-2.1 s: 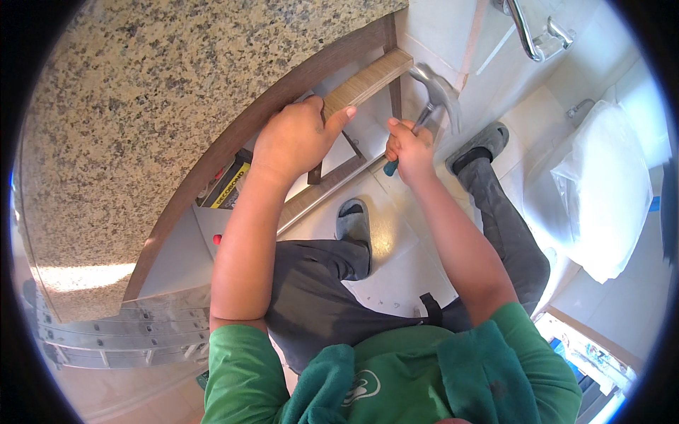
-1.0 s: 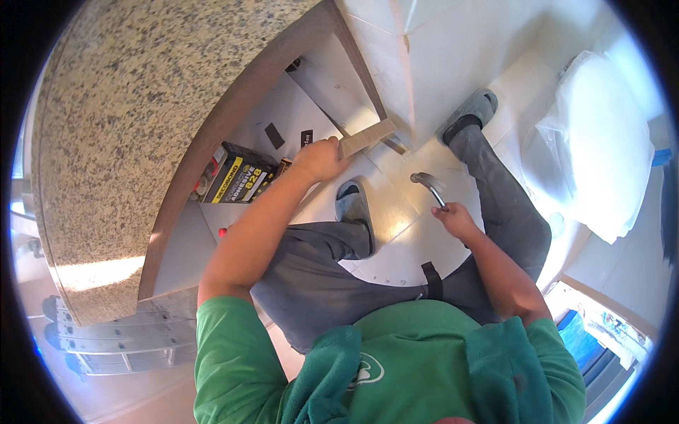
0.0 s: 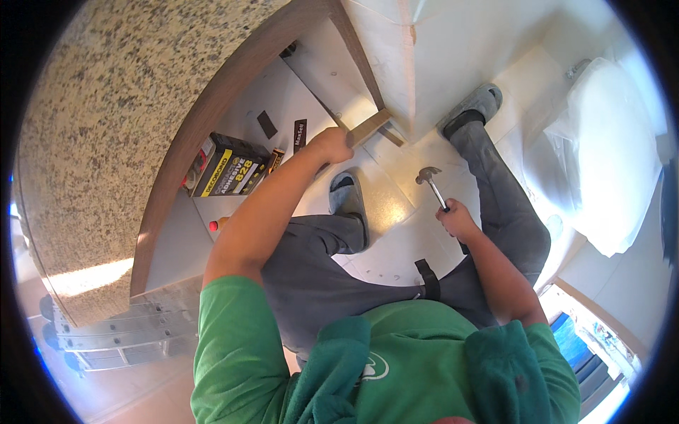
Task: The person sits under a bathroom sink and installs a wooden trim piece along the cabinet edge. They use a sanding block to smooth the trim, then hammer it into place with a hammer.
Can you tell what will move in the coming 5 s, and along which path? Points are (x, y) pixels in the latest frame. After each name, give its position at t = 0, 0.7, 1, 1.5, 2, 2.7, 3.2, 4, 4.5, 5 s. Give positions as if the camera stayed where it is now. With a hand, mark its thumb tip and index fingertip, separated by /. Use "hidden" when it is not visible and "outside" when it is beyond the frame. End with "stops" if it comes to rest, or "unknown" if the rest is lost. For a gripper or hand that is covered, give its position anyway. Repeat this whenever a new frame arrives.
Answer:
left hand: (352, 156)/(341, 140) (335, 156)/(337, 138) (334, 151)/(335, 138) (334, 147)/(332, 137) (338, 153)/(331, 146) (344, 157)/(335, 151) (340, 162)/(330, 160) (347, 162)/(333, 166) (346, 169)/(333, 155) (341, 156)/(326, 148)

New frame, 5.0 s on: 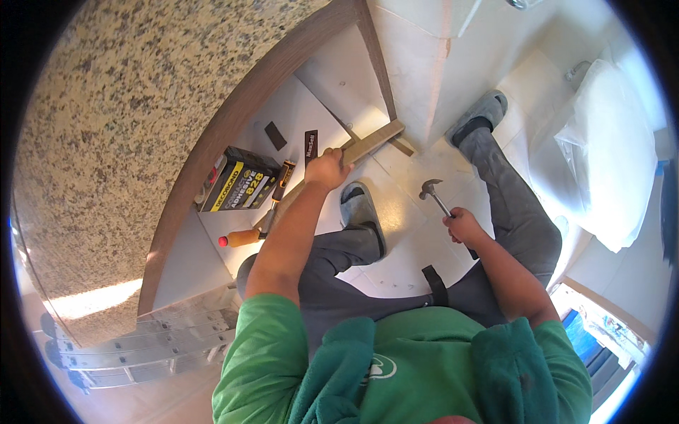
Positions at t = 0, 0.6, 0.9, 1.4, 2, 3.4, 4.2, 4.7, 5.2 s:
claw hammer with teal handle: (442, 208) (434, 195) (426, 165) (416, 142) (415, 147) (423, 154) (414, 142) (422, 157) (432, 159)
left hand: (353, 167)/(336, 158) (355, 165)/(342, 160) (356, 163)/(345, 156) (351, 161)/(350, 156) (353, 160)/(355, 156) (354, 158)/(355, 153) (350, 152)/(353, 149) (349, 154)/(350, 151) (344, 152)/(345, 148)
right hand: (443, 219)/(447, 224) (446, 205)/(452, 198) (449, 165)/(446, 159) (428, 137)/(429, 137) (426, 134)/(428, 132) (445, 147)/(446, 143) (429, 132)/(430, 129) (444, 150)/(446, 145) (456, 160)/(462, 150)

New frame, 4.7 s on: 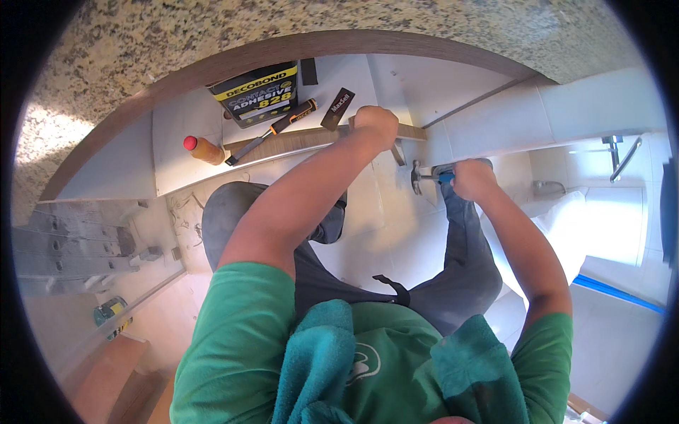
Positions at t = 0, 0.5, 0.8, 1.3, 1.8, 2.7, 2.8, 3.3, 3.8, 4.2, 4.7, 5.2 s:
wooden trim piece: (404, 131) (409, 129) (406, 128) (405, 129) (413, 127) (410, 129) (408, 128) (414, 123) (420, 121) stops
claw hammer with teal handle: (435, 177) (443, 184) (437, 211) (429, 212) (446, 162) (436, 176) (431, 187) (429, 225) (427, 200) (454, 161) (452, 161) (458, 154)
left hand: (381, 135)/(378, 132) (385, 132)/(382, 129) (381, 133)/(377, 119) (381, 134)/(375, 122) (387, 129)/(385, 127) (385, 130)/(383, 126) (380, 130)/(380, 127) (391, 130)/(381, 116) (397, 128)/(382, 116) (398, 124)/(394, 119) stops
right hand: (459, 183)/(459, 180) (462, 195)/(467, 191) (455, 227)/(458, 220) (444, 231)/(446, 226) (466, 173)/(463, 170) (454, 182)/(454, 178) (450, 196)/(451, 192) (422, 245)/(424, 246) (431, 214)/(434, 221) (465, 169)/(464, 167) (463, 164)/(463, 162) (465, 158)/(464, 156)

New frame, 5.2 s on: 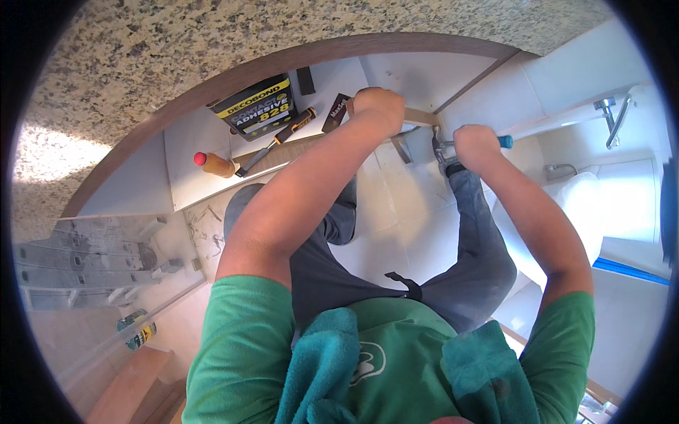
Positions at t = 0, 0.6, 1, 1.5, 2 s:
wooden trim piece: (413, 116) (401, 124) (361, 116) (339, 102) (330, 102)
claw hammer with teal handle: (456, 144) (429, 213) (418, 192) (407, 139) (411, 129)
left hand: (387, 120)/(384, 116) (381, 136)/(366, 119) (337, 135)/(313, 119) (319, 126)/(295, 111) (307, 127)/(289, 117)
right hand: (464, 147)/(463, 145) (427, 224)/(429, 230) (419, 185)/(415, 187) (415, 132)/(407, 129) (423, 122)/(414, 120)

